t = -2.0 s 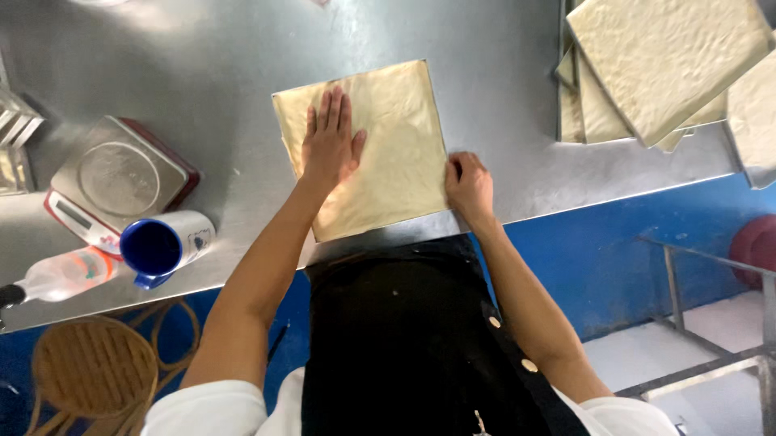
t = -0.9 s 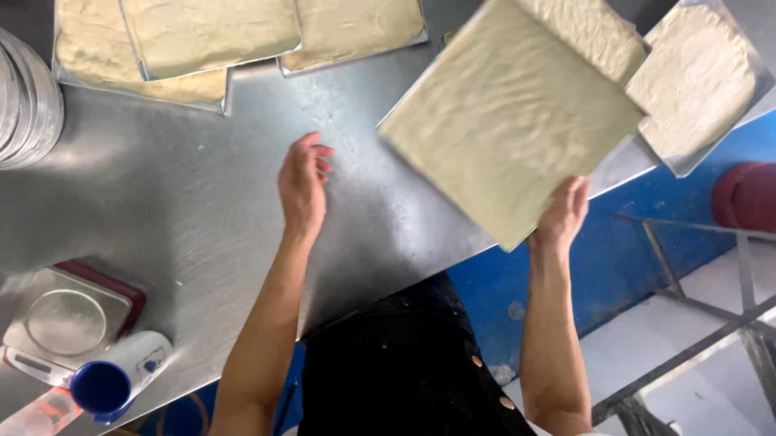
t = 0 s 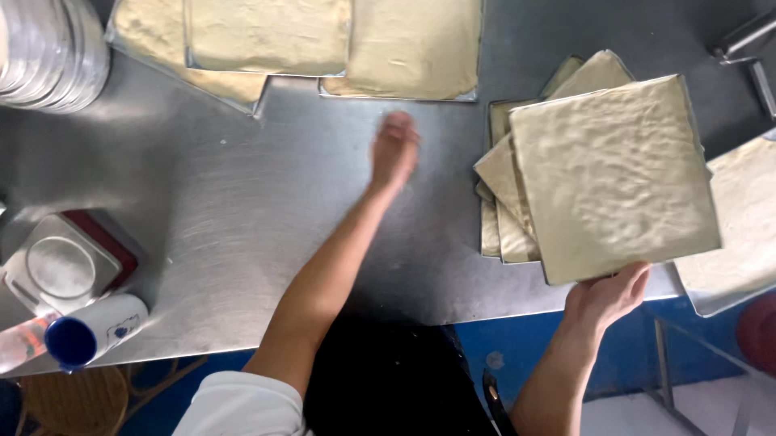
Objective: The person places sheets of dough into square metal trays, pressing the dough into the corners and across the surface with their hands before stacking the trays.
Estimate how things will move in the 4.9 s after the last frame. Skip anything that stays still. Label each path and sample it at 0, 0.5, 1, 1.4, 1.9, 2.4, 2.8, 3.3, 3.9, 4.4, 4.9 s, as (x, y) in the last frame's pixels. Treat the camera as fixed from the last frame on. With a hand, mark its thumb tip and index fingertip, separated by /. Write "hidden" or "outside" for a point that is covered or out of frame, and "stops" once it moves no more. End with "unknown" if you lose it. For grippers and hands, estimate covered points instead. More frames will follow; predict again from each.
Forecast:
square metal tray of dough: (615, 178) (586, 172) stops
square metal tray of dough: (269, 29) (278, 0) (304, 214) (299, 256) (299, 256) (307, 256) (309, 254) (306, 252) (310, 258) (310, 240) (333, 252)
left hand: (412, 122)/(410, 115) (300, 6)/(321, 41) (255, 242)/(256, 263) (243, 238)/(251, 222) (244, 240)/(250, 220) (247, 240)/(254, 220) (250, 239)/(256, 218) (251, 240)/(257, 220) (242, 244)/(254, 226) (266, 246)/(248, 217) (261, 250)/(271, 233)
right hand: (648, 260)/(640, 237) (599, 292)/(613, 278) (341, 268)/(337, 245) (256, 280)/(256, 243) (249, 257)/(252, 220) (264, 227)/(269, 190) (273, 201)/(284, 164) (262, 208)/(270, 171) (264, 222)/(274, 189) (256, 189)/(269, 152) (274, 266)/(284, 230)

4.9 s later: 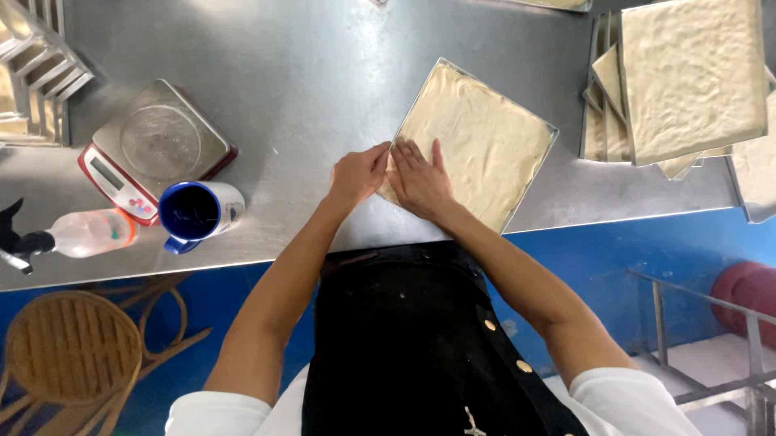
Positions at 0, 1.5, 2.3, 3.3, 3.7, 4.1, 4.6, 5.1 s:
square metal tray of dough: (468, 150) (466, 157) (467, 153) (379, 135) (373, 138) (372, 135) (368, 129) (385, 151)
left hand: (385, 157)/(388, 145) (389, 150)/(396, 137) (388, 158)/(394, 147) (401, 194)/(381, 157) (394, 190)/(379, 150) (384, 164)/(376, 129) (376, 147)/(348, 111) (370, 200)/(357, 162)
right hand: (392, 176)/(399, 144) (416, 133)/(425, 100) (411, 142)/(422, 111) (451, 178)/(456, 159) (384, 180)/(387, 148) (379, 157)/(383, 125) (387, 140)/(392, 103) (367, 192)/(365, 158)

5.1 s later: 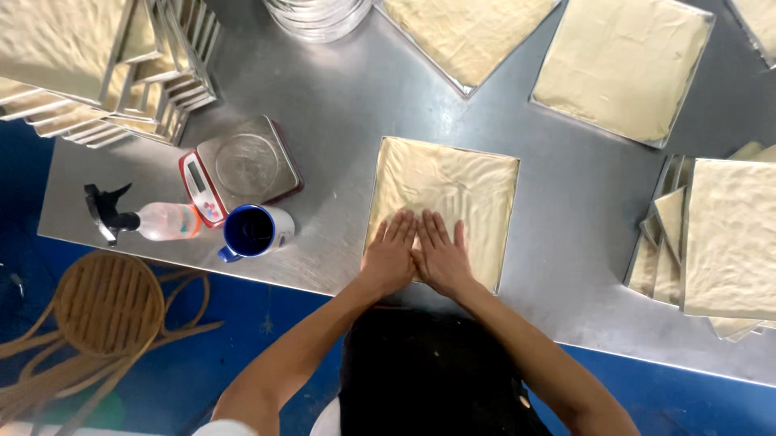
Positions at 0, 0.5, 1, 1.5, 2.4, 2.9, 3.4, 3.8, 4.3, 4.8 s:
left hand: (414, 254)/(414, 217) (416, 237)/(408, 205) (418, 280)/(417, 242) (423, 253)/(426, 217) (430, 213)/(422, 180) (435, 237)/(427, 201) (426, 209)/(415, 175) (425, 204)/(424, 177) (423, 216)/(423, 186) (428, 239)/(425, 209)
right hand: (414, 247)/(421, 215) (425, 239)/(432, 208) (419, 281)/(425, 245) (425, 249)/(434, 219) (431, 204)/(440, 175) (451, 224)/(462, 198) (440, 203)/(445, 178) (432, 198)/(437, 174) (429, 215)/(437, 188) (424, 230)/(431, 206)

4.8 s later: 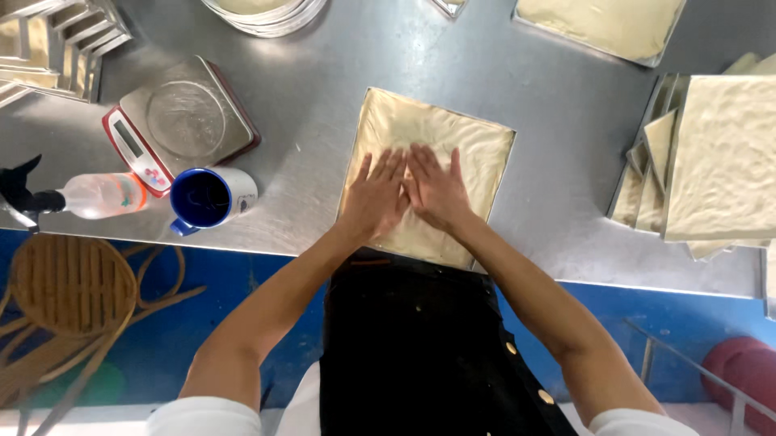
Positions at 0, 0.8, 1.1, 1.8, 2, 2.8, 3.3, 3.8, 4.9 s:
square metal tray of dough: (424, 179) (427, 184) (428, 185) (427, 182) (432, 182) (429, 177) (424, 136) (440, 180) (436, 177)
left hand: (409, 192)/(402, 159) (396, 156)/(392, 117) (396, 150)/(393, 113) (427, 168)/(425, 126) (437, 184)/(429, 143) (440, 188)/(436, 156) (430, 150)/(402, 119) (413, 175)/(398, 139) (422, 196)/(401, 159)
right hand: (403, 183)/(409, 156) (398, 150)/(401, 116) (394, 146)/(396, 111) (443, 150)/(464, 122) (452, 159)/(466, 133) (447, 180)/(459, 150) (457, 129)/(473, 98) (428, 184)/(439, 149) (420, 172)/(423, 140)

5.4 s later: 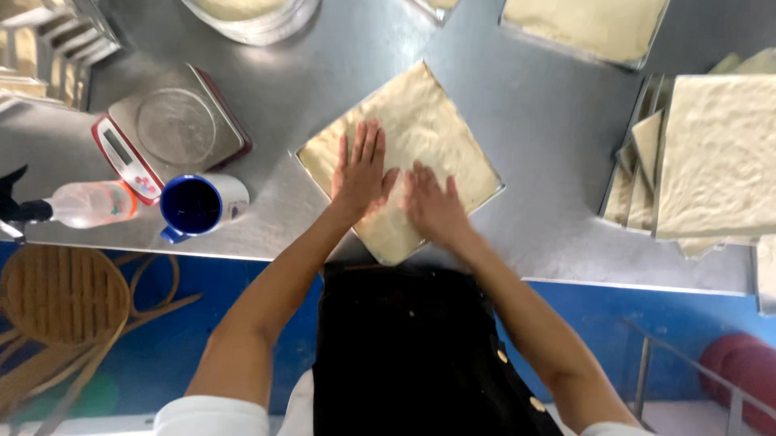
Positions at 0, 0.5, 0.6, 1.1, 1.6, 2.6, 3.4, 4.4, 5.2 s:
square metal tray of dough: (401, 163) (397, 174) (399, 173) (401, 176) (401, 176) (396, 174) (399, 174) (372, 177) (381, 162)
left hand: (393, 168)/(376, 129) (423, 177)/(414, 142) (425, 173)/(416, 138) (420, 165)/(418, 125) (427, 146)/(423, 110) (444, 136)/(429, 103) (429, 171)/(422, 133) (418, 227)/(411, 186) (407, 153)/(374, 125)
right hand: (406, 200)/(418, 167) (420, 181)/(423, 148) (425, 179)/(423, 147) (419, 166)/(427, 130) (421, 149)/(426, 111) (468, 151)/(464, 138) (467, 152)/(465, 141) (445, 215)/(448, 199) (524, 200)/(519, 188)

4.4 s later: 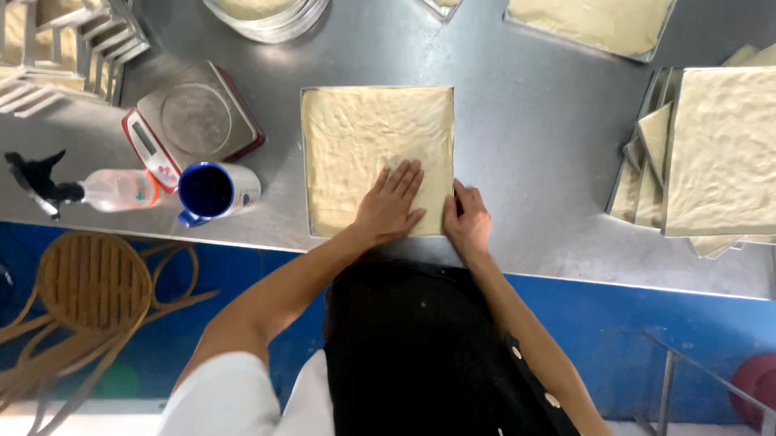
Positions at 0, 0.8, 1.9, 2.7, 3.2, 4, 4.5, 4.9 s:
square metal tray of dough: (378, 161) (388, 148) (479, 194) (496, 148) (503, 182) (501, 169) stops
left hand: (423, 210)/(417, 170) (413, 138)/(381, 112) (414, 153)/(412, 126) (418, 166)/(384, 133) (416, 190)/(421, 168) stops
right hand: (450, 199)/(454, 183) (530, 184)/(527, 173) (421, 163)/(435, 130) (431, 145)/(441, 113) (416, 207)/(423, 181) (436, 150)/(449, 125) (448, 127)/(459, 96) (431, 148)/(448, 114)

